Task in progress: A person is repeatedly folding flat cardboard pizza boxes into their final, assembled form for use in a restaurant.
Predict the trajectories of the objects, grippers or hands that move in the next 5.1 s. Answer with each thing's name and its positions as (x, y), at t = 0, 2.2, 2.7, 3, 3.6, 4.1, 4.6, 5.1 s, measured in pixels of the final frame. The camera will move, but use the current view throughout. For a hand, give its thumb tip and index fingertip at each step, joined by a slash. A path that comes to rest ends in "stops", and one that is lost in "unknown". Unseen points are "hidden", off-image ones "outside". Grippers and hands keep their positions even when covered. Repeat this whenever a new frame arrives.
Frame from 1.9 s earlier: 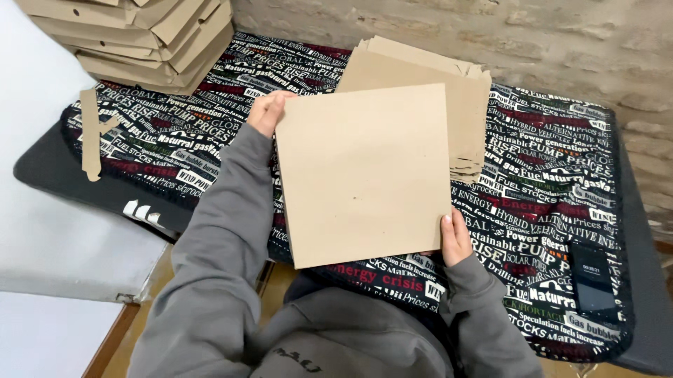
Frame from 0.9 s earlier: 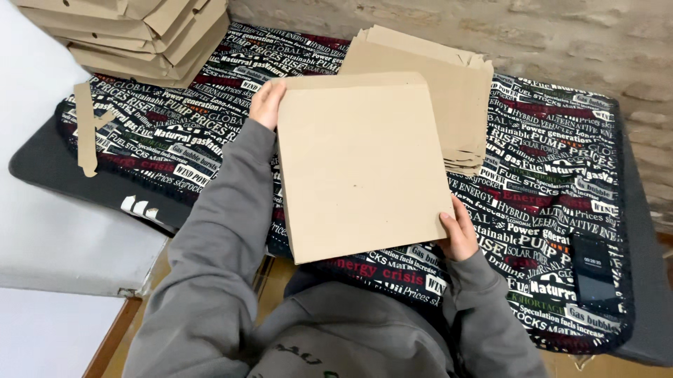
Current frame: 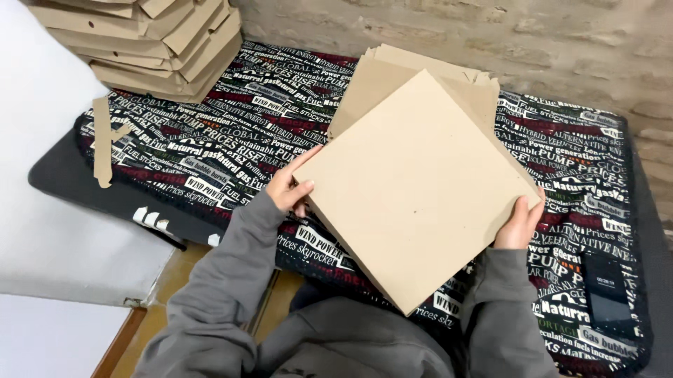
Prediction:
plain cardboard pizza box half: (463, 92) (463, 92) (424, 50) (428, 63) (419, 106) (399, 127) (405, 130) (408, 129)
right hand: (522, 188)/(544, 184) (433, 240)/(439, 222) (431, 241)/(433, 225) (429, 242)/(434, 222) (429, 206)/(446, 186) (421, 189)/(432, 183) (417, 187)/(429, 186) (413, 190)/(424, 187)

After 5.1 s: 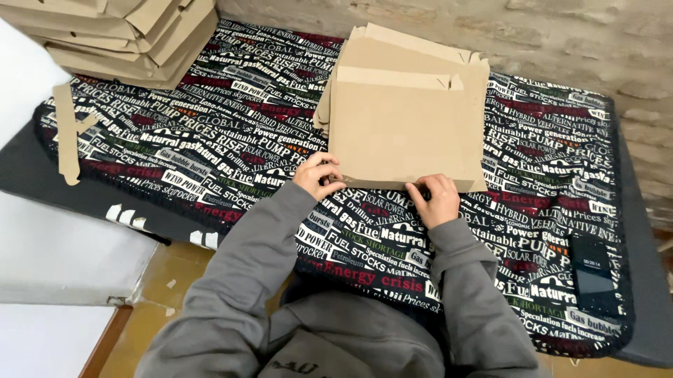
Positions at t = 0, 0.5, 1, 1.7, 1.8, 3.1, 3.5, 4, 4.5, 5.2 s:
plain cardboard pizza box half: (406, 128) (406, 128) (402, 135) (419, 194) (419, 192) (404, 134) (265, 98) (227, 97) stops
cardboard pizza box half with vent holes: (412, 56) (412, 56) (412, 56) (412, 56) (412, 56) (412, 56) (412, 56) (412, 56) (410, 108) (422, 119)
left hand: (344, 182)/(340, 179) (347, 190)/(346, 172) (325, 176)/(323, 170) (320, 198)/(321, 188) (320, 198)/(321, 189) (318, 176)/(314, 170) (288, 147)/(281, 143) (294, 121)/(308, 115) (329, 114)/(334, 112) (367, 177)/(340, 120)
right hand: (407, 185)/(418, 182) (406, 187)/(411, 183) (505, 167)/(498, 168) (528, 175)/(528, 170) (524, 172)/(523, 172) (538, 175)/(521, 169) (508, 169)/(501, 167) (484, 170)/(480, 167) (452, 178)/(465, 159) (466, 164)/(472, 164)

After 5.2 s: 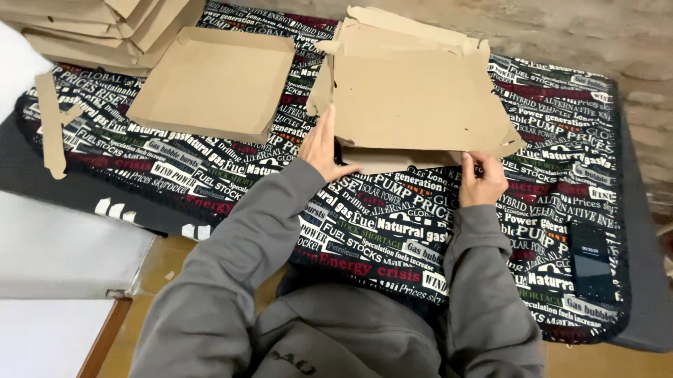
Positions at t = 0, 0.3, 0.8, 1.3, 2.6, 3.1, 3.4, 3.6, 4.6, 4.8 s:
cardboard pizza box half with vent holes: (419, 103) (435, 99) (412, 96) (413, 103) (400, 99) (385, 107) (385, 105) (390, 107) (410, 100) (440, 108)
left hand: (363, 165)/(334, 106) (334, 123)/(313, 77) (334, 127)/(334, 124) (345, 152)/(345, 147) (315, 142)/(313, 133) (366, 165)/(363, 147) (398, 192)/(393, 189) (395, 193)/(395, 192) (393, 183)/(383, 185) (399, 197)/(392, 197)
right hand: (466, 150)/(472, 150) (473, 152)/(480, 151) (461, 155)/(468, 152) (449, 159)/(458, 159) (476, 162)/(488, 137) (421, 177)/(422, 166) (413, 178)/(418, 173) (418, 173)/(423, 169) (490, 151)/(502, 145) (531, 152)/(539, 157)

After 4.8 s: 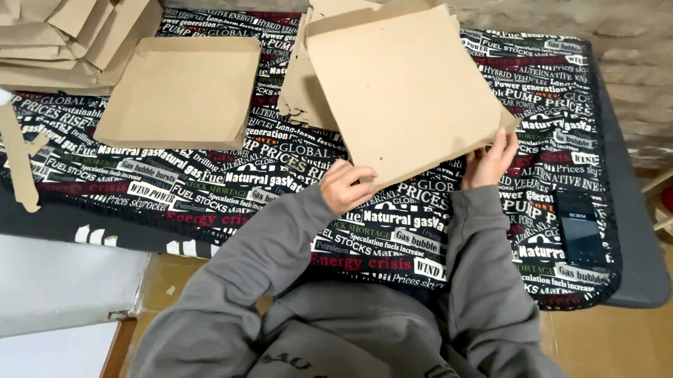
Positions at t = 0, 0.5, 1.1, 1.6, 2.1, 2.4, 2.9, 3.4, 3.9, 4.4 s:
cardboard pizza box half with vent holes: (405, 92) (426, 82) (423, 75) (419, 71) (420, 68) (425, 64) (407, 63) (409, 60) (407, 62) (392, 68)
left hand: (377, 187)/(370, 188) (373, 184)/(368, 183) (360, 173)/(353, 174) (357, 169)/(348, 173) (356, 166)/(347, 170) (352, 163)/(342, 167) (344, 158)/(336, 160) (343, 156)/(335, 160) (341, 156)/(333, 160) (330, 151)/(323, 154)
right hand: (505, 126)/(515, 129) (539, 135)/(541, 123) (530, 143)/(538, 135) (528, 133)/(525, 115) (523, 134)/(518, 115) (519, 132)/(516, 121) (498, 131)/(507, 116) (509, 134)/(510, 121) (514, 131)/(510, 115) (494, 126)/(483, 113)

